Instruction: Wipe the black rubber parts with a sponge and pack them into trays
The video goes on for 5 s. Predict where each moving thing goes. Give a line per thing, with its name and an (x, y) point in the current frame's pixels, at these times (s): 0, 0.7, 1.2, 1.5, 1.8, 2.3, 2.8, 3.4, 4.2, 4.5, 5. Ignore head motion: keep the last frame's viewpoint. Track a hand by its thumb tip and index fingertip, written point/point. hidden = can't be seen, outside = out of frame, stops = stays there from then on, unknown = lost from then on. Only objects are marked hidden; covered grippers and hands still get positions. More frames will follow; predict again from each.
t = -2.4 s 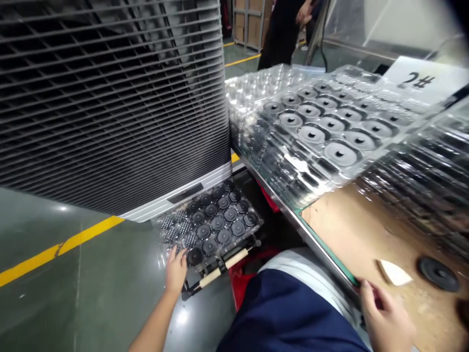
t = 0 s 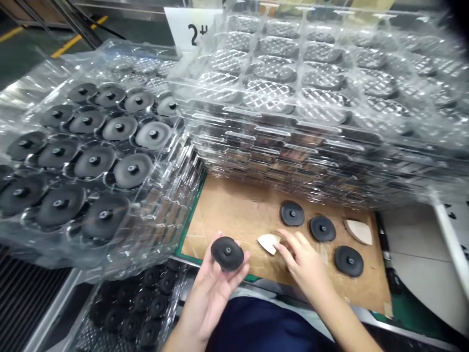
black oval rubber part: (227, 253) (248, 263) (280, 269) (282, 268) (288, 266) (268, 251) (275, 275) (290, 268) (264, 242) (260, 244) (280, 277)
cream wedge-shaped sponge: (268, 242) (257, 289) (299, 280) (298, 292) (314, 242) (305, 278) (270, 258) (298, 275) (274, 248) (273, 247) (298, 268)
left hand: (223, 270)/(222, 236) (259, 271)/(255, 241) (289, 284)/(275, 242) (289, 277)/(278, 239) (293, 281)/(279, 240) (267, 253)/(263, 230) (280, 268)/(274, 240) (298, 284)/(275, 235) (268, 249)/(251, 223) (264, 253)/(245, 222) (295, 303)/(263, 243)
right hand: (275, 250)/(270, 240) (256, 282)/(240, 274) (320, 296)/(305, 277) (324, 295)/(308, 279) (326, 260)/(312, 246) (311, 277)/(299, 268) (315, 273)/(296, 257) (332, 306)/(309, 287) (273, 255)/(275, 242) (278, 252)/(274, 241) (306, 278)/(294, 267)

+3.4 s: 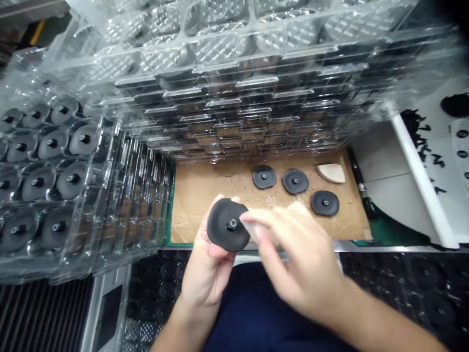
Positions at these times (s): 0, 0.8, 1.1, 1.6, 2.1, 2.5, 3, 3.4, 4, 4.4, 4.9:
black oval rubber part: (229, 225) (214, 210) (207, 213) (211, 234) (212, 234) (209, 234) (218, 259) (221, 263) (219, 193) (219, 170) (227, 203)
cream wedge-shaped sponge: (253, 230) (256, 216) (254, 215) (254, 225) (252, 221) (240, 250) (258, 250) (266, 244) (253, 201) (272, 195) (268, 199)
left hand: (229, 236)/(220, 201) (215, 215)/(200, 197) (207, 219)/(193, 198) (219, 252)/(199, 210) (215, 264)/(198, 211) (212, 265)/(198, 211) (209, 279)/(210, 218) (206, 274)/(230, 221) (206, 196)/(221, 176) (207, 170)/(216, 160) (221, 205)/(221, 189)
right hand: (261, 245)/(242, 235) (251, 222)/(252, 210) (255, 217)/(249, 209) (253, 230)/(237, 223) (249, 251)/(227, 242) (249, 250)/(224, 245) (261, 246)/(236, 242) (264, 249)/(238, 247) (256, 199)/(237, 198) (274, 194)/(262, 195) (261, 201)/(260, 193)

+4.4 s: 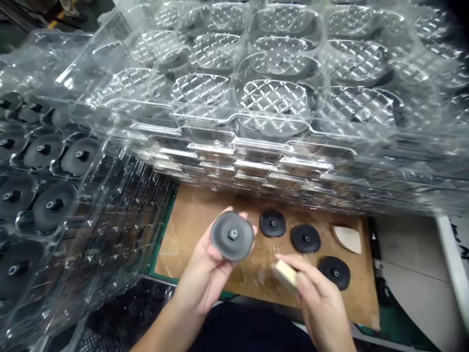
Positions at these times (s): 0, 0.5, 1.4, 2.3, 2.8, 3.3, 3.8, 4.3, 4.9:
black oval rubber part: (232, 236) (229, 261) (228, 343) outside outside (224, 326) (218, 304) (219, 328) (234, 343)
cream wedge-shaped sponge: (287, 274) (282, 280) outside (304, 329) outside (253, 323) (253, 292) (207, 332) (229, 330)
left hand: (219, 242)/(229, 212) (223, 264)/(225, 237) outside/(233, 288) outside/(253, 326) unknown
right hand: (290, 274)/(273, 267) (274, 284)/(272, 263) outside (290, 337)/(275, 310) outside outside (256, 290)/(248, 278) outside/(203, 340) outside/(216, 350)

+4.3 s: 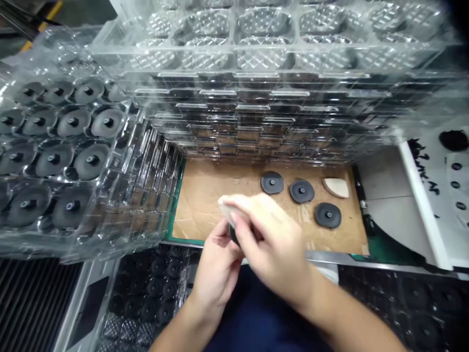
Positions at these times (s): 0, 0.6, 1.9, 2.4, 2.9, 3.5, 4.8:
black oval rubber part: (236, 234) (249, 238) (253, 239) (260, 251) (254, 234) (247, 217) (264, 249)
cream wedge-shaped sponge: (229, 212) (245, 209) hidden (263, 222) (249, 220) (238, 236) hidden
left hand: (242, 236)/(238, 209) (255, 240)/(246, 211) (237, 240)/(258, 217) (255, 256)/(264, 226) unknown
right hand: (245, 226)/(227, 218) (254, 229)/(237, 222) (270, 222)/(260, 219) (268, 234)/(244, 238) (268, 227)/(241, 230) (256, 236)/(235, 228) (277, 224)/(266, 225)

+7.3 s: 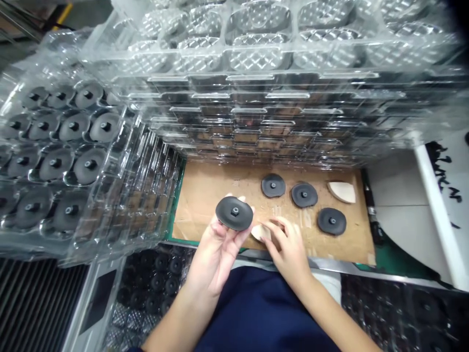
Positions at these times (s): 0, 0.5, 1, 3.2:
black oval rubber part: (234, 213) (237, 220) (259, 235) (250, 252)
cream wedge-shaped sponge: (260, 233) (262, 220) (240, 214) (256, 221)
left hand: (224, 216)/(225, 193) (230, 226)/(226, 198) (261, 245)/(259, 221) (249, 265)/(248, 230)
right hand: (264, 237)/(259, 223) (265, 215)/(257, 211) (260, 239)/(239, 225) (267, 230)/(246, 232)

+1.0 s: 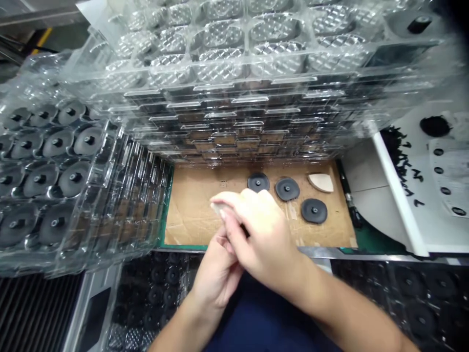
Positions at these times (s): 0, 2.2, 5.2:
black oval rubber part: (241, 229) (243, 245) (246, 244)
cream wedge-shaped sponge: (218, 209) (237, 217) hidden
left hand: (242, 237)/(242, 217) (232, 256)/(233, 226) unknown
right hand: (236, 229)/(219, 220) (247, 223)/(229, 228) unknown

